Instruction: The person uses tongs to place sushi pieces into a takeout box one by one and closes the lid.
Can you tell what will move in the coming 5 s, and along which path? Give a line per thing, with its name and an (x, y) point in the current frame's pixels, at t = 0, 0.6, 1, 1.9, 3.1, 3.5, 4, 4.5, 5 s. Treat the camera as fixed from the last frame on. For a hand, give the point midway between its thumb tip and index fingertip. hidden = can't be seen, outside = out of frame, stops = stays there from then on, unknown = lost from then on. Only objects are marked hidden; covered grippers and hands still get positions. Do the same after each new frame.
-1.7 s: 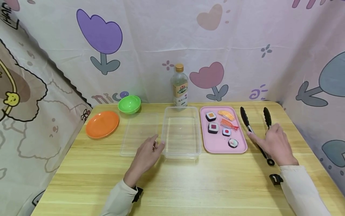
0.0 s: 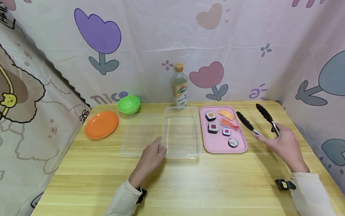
black and steel tongs: (266, 131) (264, 142) (261, 149) (257, 150) (255, 147) (254, 141) (243, 127) (221, 115) (200, 116)
round sushi roll with pale pink and green center: (233, 143) (233, 143) (233, 143) (233, 143) (233, 142) (231, 136) (220, 123) (200, 115) (181, 119)
right hand: (265, 130) (264, 145) (262, 153) (257, 154) (257, 152) (257, 145) (245, 130) (221, 117) (199, 116)

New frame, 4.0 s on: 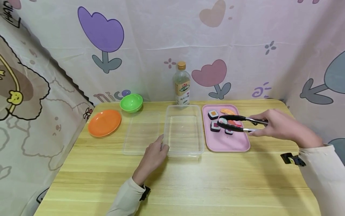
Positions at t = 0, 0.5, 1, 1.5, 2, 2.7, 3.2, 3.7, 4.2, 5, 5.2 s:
black and steel tongs: (246, 125) (224, 113) (203, 113) (191, 116) (188, 116) (190, 115) (209, 111) (229, 117) (235, 126) (234, 129) (234, 129)
round sushi roll with pale pink and green center: (223, 122) (202, 113) (184, 117) (175, 120) stops
right hand: (248, 128) (224, 116) (202, 115) (189, 117) (185, 119) (188, 116) (208, 113) (230, 120) (236, 129) (236, 133) (236, 133)

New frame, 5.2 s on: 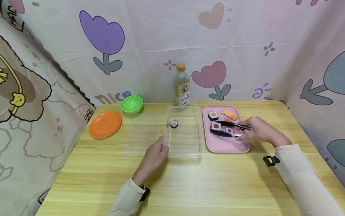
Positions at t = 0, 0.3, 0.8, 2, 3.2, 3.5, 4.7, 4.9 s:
black and steel tongs: (234, 130) (235, 128) (235, 119) (213, 113) (194, 124) (193, 124) (187, 126) (189, 123)
large square sushi roll with dark red center: (216, 127) (217, 125) (216, 117) (194, 114) (181, 128) (181, 128) (174, 132) (175, 132)
right hand: (236, 134) (237, 131) (236, 123) (213, 116) (194, 125) (193, 125) (187, 127) (188, 125)

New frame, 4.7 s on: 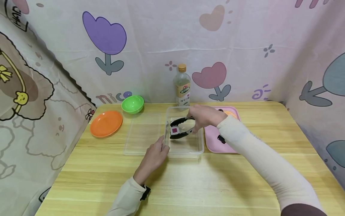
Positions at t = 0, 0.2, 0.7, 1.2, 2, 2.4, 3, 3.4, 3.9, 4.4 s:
black and steel tongs: (188, 126) (190, 123) (207, 118) (235, 122) (249, 136) (249, 137) (250, 136) (249, 129) (235, 119) (215, 116)
small square sushi roll with bright red center: (229, 132) (229, 132) (229, 132) (229, 132) (229, 132) (229, 132) (229, 130) (227, 124) (213, 116) (194, 117)
right hand: (187, 127) (189, 125) (207, 119) (236, 125) (251, 139) (251, 140) (252, 140) (252, 133) (237, 122) (216, 119)

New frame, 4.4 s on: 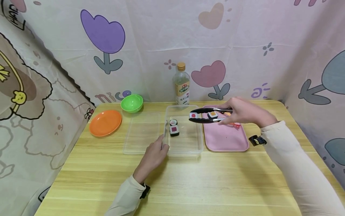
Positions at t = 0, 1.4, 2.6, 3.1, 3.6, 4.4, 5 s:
black and steel tongs: (215, 115) (187, 133) (191, 128) (209, 121) (233, 120) (248, 124) (247, 126)
small square sushi roll with bright red center: (194, 116) (172, 142) stops
right hand: (215, 118) (187, 135) (191, 129) (210, 124) (234, 123) (249, 128) (248, 130)

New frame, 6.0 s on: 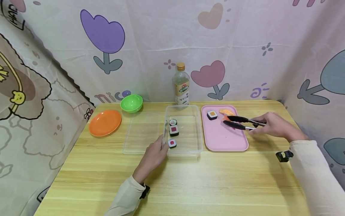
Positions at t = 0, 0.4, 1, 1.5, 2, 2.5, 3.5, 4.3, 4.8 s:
black and steel tongs: (247, 124) (247, 122) (243, 115) (234, 109) (217, 106) (206, 108) (200, 113) stops
red-orange shrimp nigiri: (230, 120) (229, 118) (224, 112) (214, 107) (198, 106) (189, 110) (184, 116) (184, 120) (182, 120)
right hand: (249, 128) (249, 126) (244, 119) (235, 112) (218, 109) (207, 109) (200, 114) stops

